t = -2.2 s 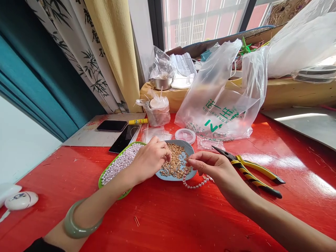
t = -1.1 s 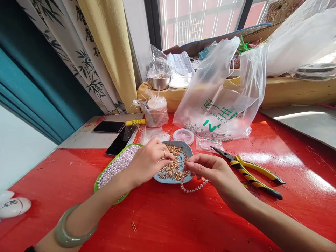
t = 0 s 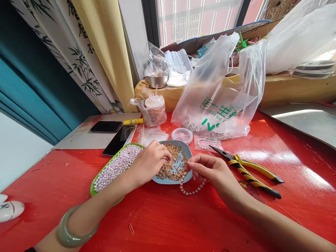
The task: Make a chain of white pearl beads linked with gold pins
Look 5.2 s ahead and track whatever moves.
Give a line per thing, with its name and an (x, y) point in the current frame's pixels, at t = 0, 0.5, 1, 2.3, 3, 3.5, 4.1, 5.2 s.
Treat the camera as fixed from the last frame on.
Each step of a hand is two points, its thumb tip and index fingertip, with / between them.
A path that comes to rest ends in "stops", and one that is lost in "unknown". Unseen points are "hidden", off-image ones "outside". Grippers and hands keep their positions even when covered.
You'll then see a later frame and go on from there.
pearl and gold bead strand: (192, 193) (192, 192) (190, 187) (197, 200) (212, 241) (205, 238) (204, 236) (188, 220)
left hand: (165, 158)/(172, 163) (171, 161)/(174, 165) (174, 164)/(174, 168) (177, 162)/(177, 163) (184, 187)/(177, 183) (181, 184)/(176, 182) (182, 184)/(177, 186) (180, 175)/(174, 180)
right hand: (186, 162)/(188, 170) (187, 163)/(190, 172) (186, 163)/(189, 170) (188, 165)/(190, 172) (191, 210)/(201, 226) (189, 210)/(198, 225) (187, 209)/(196, 221) (173, 203)/(180, 212)

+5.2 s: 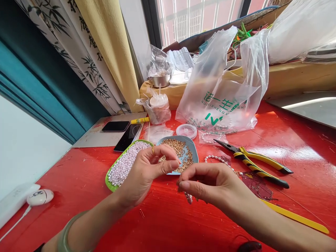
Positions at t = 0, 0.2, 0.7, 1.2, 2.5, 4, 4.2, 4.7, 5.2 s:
pearl and gold bead strand: (189, 198) (191, 204) (195, 185) (193, 188) (191, 191) (195, 197) (199, 203) (198, 205) (194, 200)
white pearl bead: hidden hidden hidden hidden hidden (171, 162) (173, 166) (175, 169) (179, 176)
left hand: (182, 161)/(176, 165) (181, 160)/(175, 164) (157, 148)/(159, 147) (144, 155)/(146, 156) (143, 156)/(144, 158) (171, 154)/(167, 174) (173, 158)/(170, 178) (174, 164)/(168, 176) (178, 177)/(174, 168)
right hand: (175, 184)/(182, 193) (175, 182)/(181, 197) (191, 152)/(190, 159) (188, 153)/(189, 158) (180, 167)/(183, 172) (182, 181)/(187, 192) (184, 187)/(188, 199) (187, 189)/(191, 198) (180, 182)/(182, 193)

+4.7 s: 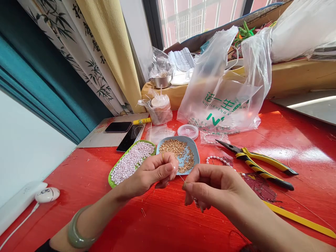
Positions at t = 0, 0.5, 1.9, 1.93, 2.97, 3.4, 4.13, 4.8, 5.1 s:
pearl and gold bead strand: (198, 204) (193, 200) (175, 203) (175, 203) (195, 203) (196, 198) stops
white pearl bead: (175, 169) (179, 176) hidden hidden hidden hidden hidden hidden hidden
left hand: (174, 164)/(168, 176) (178, 176)/(174, 168) (173, 161)/(168, 167) (173, 161)/(168, 167) (161, 153)/(159, 156) (165, 162)/(168, 168) (162, 158)/(165, 164) (165, 162)/(166, 168) (164, 157)/(166, 161)
right hand: (187, 189)/(191, 198) (180, 182)/(182, 193) (198, 149)/(163, 174) (199, 149)/(164, 173) (184, 168)/(183, 175) (189, 160)/(188, 162) stops

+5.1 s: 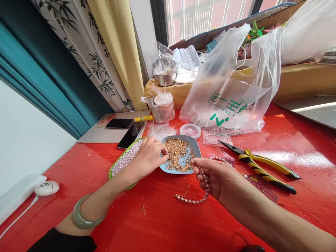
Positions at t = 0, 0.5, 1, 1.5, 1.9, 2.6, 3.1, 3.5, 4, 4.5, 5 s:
pearl and gold bead strand: (202, 200) (220, 183) (220, 191) (220, 190) (219, 191) (219, 190) (216, 191) (205, 192) (210, 198) (195, 194) (197, 182)
small gold bead: hidden (177, 157) (180, 165) (179, 166) (180, 167) (180, 167) (181, 168) (184, 169) hidden hidden hidden
left hand: (166, 156)/(168, 160) (178, 158)/(173, 153) (180, 165)/(176, 160) (181, 166)/(174, 160) (181, 169)/(176, 163) (181, 168)/(175, 163) (181, 167)/(178, 164) (182, 168)/(183, 162) (183, 166)/(186, 157) (182, 166)/(178, 168) (185, 152)/(190, 153)
right hand: (193, 160)/(191, 163) (199, 172)/(191, 179) (205, 176)/(194, 181) (206, 177)/(195, 181) (205, 176)/(196, 181) (205, 176)/(197, 182) (203, 176)/(193, 182) (189, 170)/(188, 182) (187, 172)/(186, 188) (195, 160)/(179, 174) (192, 167)/(187, 169)

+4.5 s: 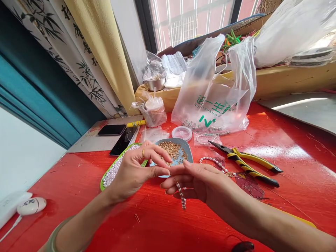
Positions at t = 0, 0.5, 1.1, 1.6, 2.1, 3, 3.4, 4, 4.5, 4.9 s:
pearl and gold bead strand: (182, 196) (184, 183) (178, 199) (166, 171) (162, 166) (160, 159) (163, 156) (162, 157) (161, 158) (158, 163)
left hand: (169, 169)/(166, 172) (170, 156)/(177, 156) (178, 173)/(175, 173) (147, 135)/(144, 137) (140, 133)/(139, 134) (136, 132)/(134, 134) (138, 136)/(138, 135) (142, 133)/(142, 131) (139, 129)/(139, 130) (130, 126)/(129, 129)
right hand: (181, 162)/(166, 177) (179, 169)/(174, 171) (182, 160)/(176, 165) (175, 170)/(163, 184) (174, 176)/(167, 185) (178, 172)/(175, 181) (180, 174)/(178, 179) (183, 174)/(179, 176) (180, 174)/(173, 175) (179, 176)/(174, 181)

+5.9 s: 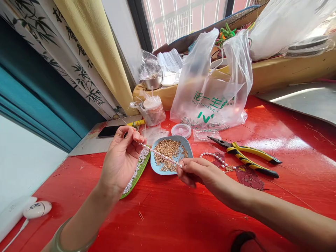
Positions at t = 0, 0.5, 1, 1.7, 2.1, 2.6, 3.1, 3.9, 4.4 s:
pearl and gold bead strand: (163, 156) (164, 156) (165, 157) (169, 162) (168, 163) (168, 164) (171, 168) (175, 171) (178, 175)
left hand: (133, 128)/(130, 130) (135, 129)/(132, 131) (139, 131)/(137, 134) (145, 136)/(145, 139) (148, 137)/(144, 140) (151, 139)/(145, 141) (155, 141)/(151, 146) (161, 146)/(157, 150) (165, 148)/(160, 152)
right hand: (180, 164)/(182, 179) (184, 164)/(183, 178) (184, 165)/(186, 179) (187, 170)/(186, 181) (185, 172)/(186, 183) (182, 171)/(185, 187) (183, 174)/(183, 189) (184, 172)/(178, 184) (183, 175)/(179, 188)

